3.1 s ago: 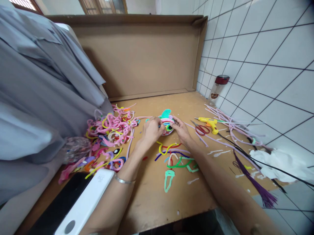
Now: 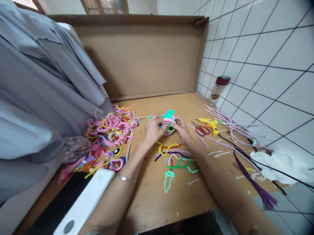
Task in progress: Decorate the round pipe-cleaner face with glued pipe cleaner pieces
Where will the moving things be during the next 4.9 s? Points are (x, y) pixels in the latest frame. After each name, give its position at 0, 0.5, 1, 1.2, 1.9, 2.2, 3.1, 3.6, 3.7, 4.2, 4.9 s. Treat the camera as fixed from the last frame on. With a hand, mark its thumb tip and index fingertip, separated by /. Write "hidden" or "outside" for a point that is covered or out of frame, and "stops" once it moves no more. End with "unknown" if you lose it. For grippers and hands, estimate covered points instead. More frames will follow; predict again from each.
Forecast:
left hand: (166, 125)/(164, 128) (160, 124)/(159, 125) (158, 125)/(160, 126) (158, 124)/(160, 126) (157, 125)/(158, 127) (157, 123)/(158, 125) (160, 123)/(159, 125) (160, 123)/(158, 124) (159, 123)/(159, 123) (164, 124)/(164, 126) (165, 123)/(163, 119)

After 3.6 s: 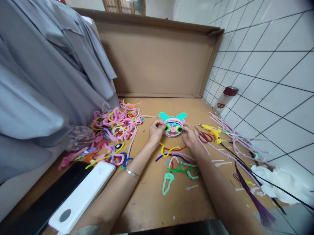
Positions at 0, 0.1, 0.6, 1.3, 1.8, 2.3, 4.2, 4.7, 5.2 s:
left hand: (165, 124)/(163, 125) (164, 125)/(164, 124) (169, 125)/(169, 128) (171, 125)/(169, 121) (171, 126)/(171, 123) (169, 125)/(169, 123) stops

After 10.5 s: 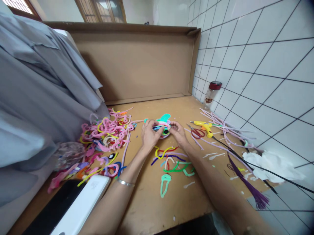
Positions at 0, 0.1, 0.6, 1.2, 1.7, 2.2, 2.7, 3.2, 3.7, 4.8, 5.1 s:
left hand: (162, 127)/(159, 126) (162, 127)/(159, 126) (160, 125)/(158, 125) (160, 124)/(159, 125) (161, 129)/(162, 128) (161, 126)/(163, 126) (165, 128)/(166, 127) (170, 128)/(171, 127) (163, 126)/(163, 126) stops
right hand: (167, 128)/(169, 124) (167, 128)/(169, 124) (169, 127)/(170, 124) (168, 128)/(170, 124) (167, 128)/(169, 124) (168, 128)/(170, 124) (169, 128)/(170, 124) (172, 127)/(171, 125) (169, 129)/(170, 125) (200, 126)/(207, 128) (202, 123)/(208, 125)

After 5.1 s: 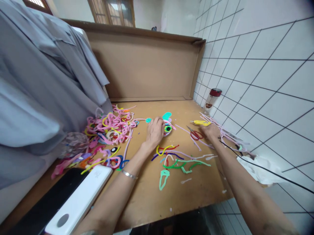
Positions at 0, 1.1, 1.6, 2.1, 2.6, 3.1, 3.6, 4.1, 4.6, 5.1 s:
yellow hot glue gun: (203, 124) (183, 126) stops
left hand: (163, 124)/(165, 125) (166, 129)/(164, 131) stops
right hand: (201, 126)/(207, 128) (180, 130)/(184, 128) (182, 130)/(185, 128) (182, 131)/(185, 129) stops

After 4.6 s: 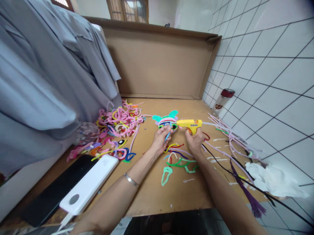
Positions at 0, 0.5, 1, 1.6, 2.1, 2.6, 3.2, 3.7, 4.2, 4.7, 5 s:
yellow hot glue gun: (190, 125) (191, 125) (192, 125) (184, 128) (181, 129) stops
short blue pipe cleaner piece: (168, 136) (168, 137) (168, 137) (163, 131) stops
left hand: (173, 126)/(171, 129) (173, 126)/(171, 129) (174, 126)/(172, 129) (165, 120)/(163, 124) (161, 119)/(160, 122) stops
right hand: (189, 130)/(191, 130) (188, 130)/(191, 130) (189, 130)/(191, 130) (183, 133)/(185, 132) (181, 135)/(182, 133) stops

